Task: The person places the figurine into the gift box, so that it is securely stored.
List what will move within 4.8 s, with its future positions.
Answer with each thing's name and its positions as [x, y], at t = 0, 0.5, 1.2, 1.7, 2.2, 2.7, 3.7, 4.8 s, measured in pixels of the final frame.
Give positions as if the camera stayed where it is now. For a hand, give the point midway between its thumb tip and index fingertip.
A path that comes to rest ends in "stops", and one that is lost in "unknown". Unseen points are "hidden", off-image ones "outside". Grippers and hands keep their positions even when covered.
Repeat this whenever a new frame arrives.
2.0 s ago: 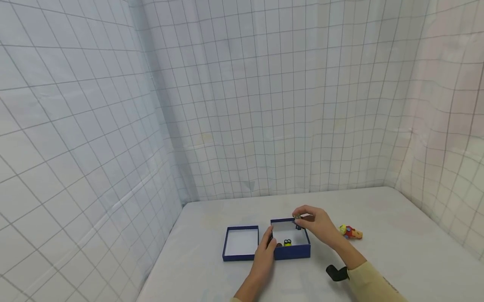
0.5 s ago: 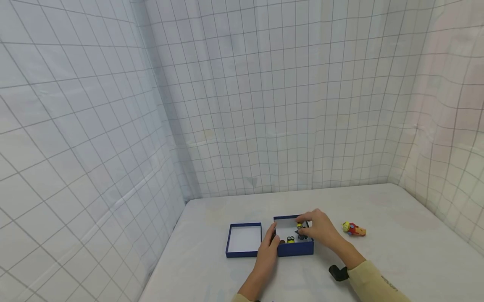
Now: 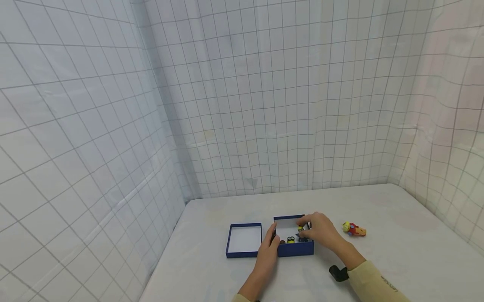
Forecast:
right hand: [290, 229] [290, 231] [292, 236] [292, 235] [293, 236] [292, 236] [312, 222] [335, 224]

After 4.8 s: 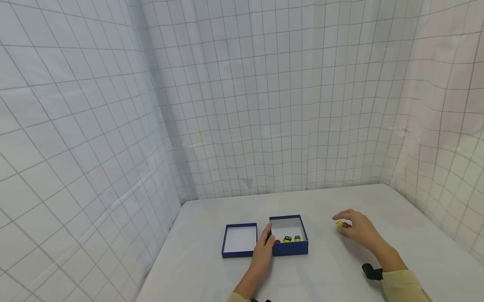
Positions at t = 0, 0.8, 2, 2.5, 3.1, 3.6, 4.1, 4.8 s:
red, yellow and orange figurine: [345, 226] [345, 228] [344, 228] [344, 228] [342, 226] [339, 226] [336, 229] [334, 227]

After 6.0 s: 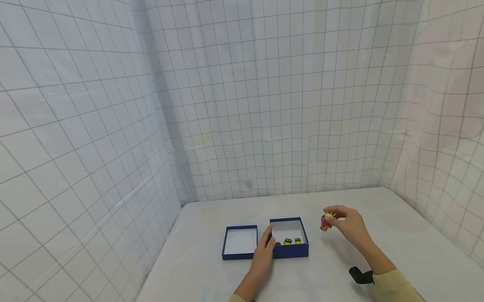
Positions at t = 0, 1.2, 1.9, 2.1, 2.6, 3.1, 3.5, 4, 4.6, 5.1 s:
red, yellow and orange figurine: [327, 221] [302, 218] [290, 224] [287, 225] [285, 229] [284, 230] [283, 233] stops
right hand: [317, 213] [295, 213] [282, 218] [279, 220] [276, 224] [277, 224] [279, 227] [279, 231] [281, 233] [284, 233]

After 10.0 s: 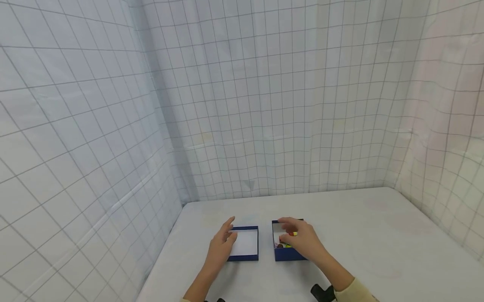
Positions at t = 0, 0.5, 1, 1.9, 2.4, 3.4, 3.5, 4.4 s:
blue gift box lid with white interior: [242, 243] [242, 243] [242, 243] [241, 244] [241, 244] [242, 235] [242, 233] [260, 217]
left hand: [228, 224] [215, 228] [215, 234] [216, 238] [216, 239] [215, 232] [216, 231] [237, 216]
right hand: [271, 228] [258, 233] [245, 244] [242, 252] [242, 250] [248, 239] [249, 238] [267, 221]

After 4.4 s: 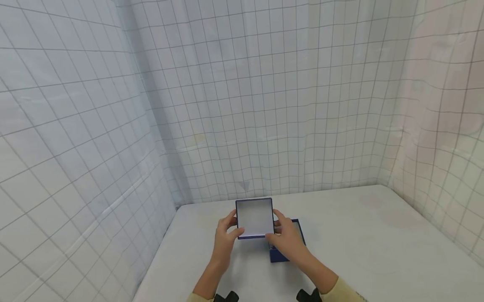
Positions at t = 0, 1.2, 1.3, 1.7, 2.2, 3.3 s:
blue gift box lid with white interior: [255, 218] [273, 205] [275, 205] [280, 206] [282, 207] [286, 225]
left hand: [232, 218] [250, 211] [251, 212] [255, 212] [256, 215] [261, 233]
right hand: [262, 222] [282, 205] [284, 205] [288, 207] [291, 210] [294, 229]

